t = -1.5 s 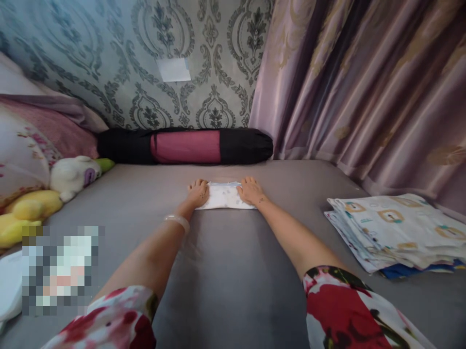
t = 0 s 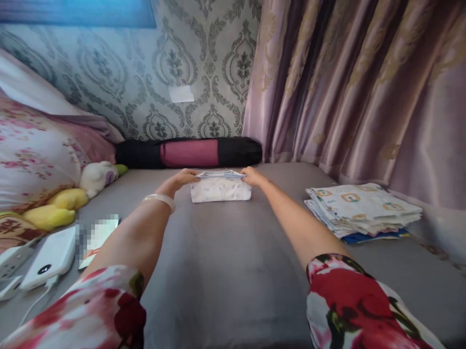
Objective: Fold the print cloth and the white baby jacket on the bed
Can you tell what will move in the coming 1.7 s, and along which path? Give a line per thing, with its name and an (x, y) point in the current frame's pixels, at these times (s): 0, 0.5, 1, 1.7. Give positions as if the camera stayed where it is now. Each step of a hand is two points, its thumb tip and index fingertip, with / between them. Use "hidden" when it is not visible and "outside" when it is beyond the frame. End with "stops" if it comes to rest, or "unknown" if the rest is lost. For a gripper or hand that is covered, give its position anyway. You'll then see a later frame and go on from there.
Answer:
white baby jacket: (221, 187) (222, 182) (224, 210) (222, 208)
left hand: (200, 180)/(200, 179) (198, 180)/(202, 178) (192, 219)/(204, 216) (221, 210)/(224, 200)
right hand: (243, 179)/(239, 178) (251, 179)/(243, 176) (255, 214)/(246, 216) (223, 211)/(221, 199)

